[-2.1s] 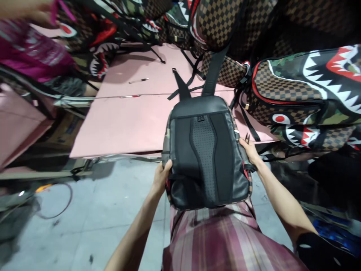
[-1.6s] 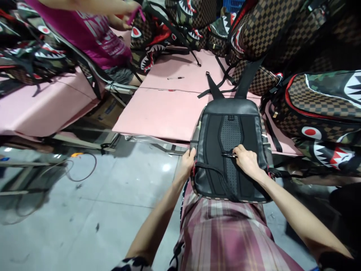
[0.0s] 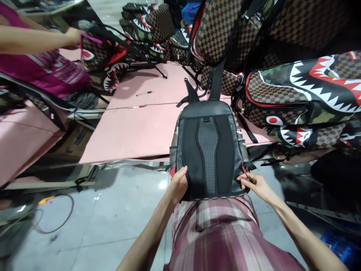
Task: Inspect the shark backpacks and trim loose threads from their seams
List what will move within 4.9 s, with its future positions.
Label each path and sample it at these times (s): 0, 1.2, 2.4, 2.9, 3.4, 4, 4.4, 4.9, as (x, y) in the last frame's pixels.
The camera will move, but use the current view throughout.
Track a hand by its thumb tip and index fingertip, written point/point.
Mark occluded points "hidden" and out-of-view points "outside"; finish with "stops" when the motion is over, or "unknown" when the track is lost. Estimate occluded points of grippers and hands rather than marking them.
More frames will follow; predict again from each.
checkered shark backpack with black back panel: (209, 151) (212, 149) (209, 149) (222, 148) (223, 152) (211, 145) (211, 142) (209, 159)
small black thread snips: (248, 176) (259, 165) (231, 148) (263, 185) (223, 199) (251, 180) (243, 163) (226, 162)
right hand: (242, 178)/(240, 181) (251, 159)/(257, 169) (234, 147)/(229, 146) (256, 183)/(252, 177) (228, 198)/(218, 193) (248, 182)/(242, 172) (244, 163)/(237, 164) (226, 167)/(222, 166)

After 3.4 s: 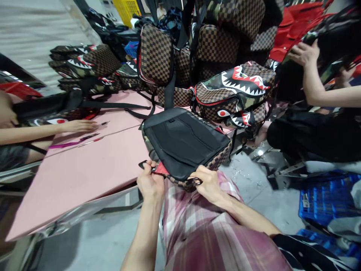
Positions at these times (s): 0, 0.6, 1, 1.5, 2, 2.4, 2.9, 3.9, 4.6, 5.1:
checkered shark backpack with black back panel: (185, 145) (175, 145) (175, 142) (179, 158) (177, 151) (173, 142) (162, 129) (169, 142) (171, 145) (170, 145)
small black thread snips: (195, 181) (216, 160) (207, 150) (194, 155) (182, 102) (172, 95) (159, 62) (172, 100) (174, 102) (175, 103)
left hand: (144, 161)/(146, 167) (159, 181)/(151, 176) (177, 171)/(176, 166) (173, 176)/(173, 167) (140, 123)/(143, 124) (139, 105)/(143, 104) (121, 58)/(130, 72) (139, 101)/(146, 109) stops
right hand: (200, 178)/(190, 178) (215, 162)/(208, 156) (208, 150)/(204, 152) (195, 158)/(192, 160) (178, 107)/(180, 110) (166, 98)/(169, 100) (147, 60)/(158, 73) (164, 100)/(169, 108) (166, 103)/(170, 111) (166, 104)/(170, 111)

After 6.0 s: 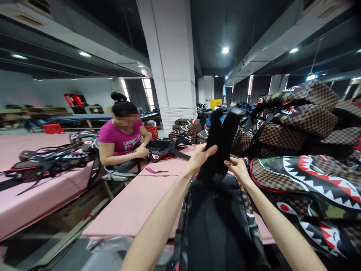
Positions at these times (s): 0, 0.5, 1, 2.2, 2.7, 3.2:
checkered shark backpack with black back panel: (217, 227) (221, 225) (219, 216) (220, 214) (218, 232) (217, 233)
small black thread snips: (230, 162) (254, 163) (226, 162) (237, 160) (238, 251) outside
left hand: (220, 144)/(219, 146) (227, 162)/(225, 168) (218, 180)/(221, 186) (225, 176)/(229, 184) (205, 255)/(214, 247) outside/(214, 269)
right hand: (227, 161)/(227, 165) (242, 161)/(237, 161) (220, 162)/(220, 162) (225, 162)/(225, 164) (251, 259)/(236, 256) outside

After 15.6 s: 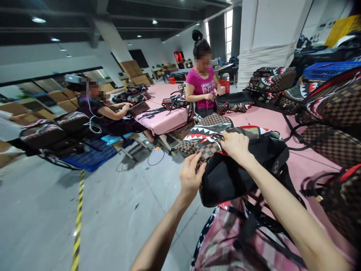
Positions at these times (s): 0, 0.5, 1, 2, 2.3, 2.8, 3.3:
checkered shark backpack with black back panel: (240, 162) (254, 174) (262, 186) stops
small black thread snips: (221, 138) (224, 147) (237, 191) (224, 183) (224, 184) (228, 185) (224, 185)
left hand: (205, 163)/(203, 154) (213, 169)/(211, 171) (213, 179)/(214, 183) stops
right hand: (220, 139)/(223, 138) (225, 147)/(227, 146) (233, 194)/(236, 186) (226, 186)/(224, 182) (225, 186)/(223, 182) (228, 188)/(225, 185) (222, 190)/(221, 183)

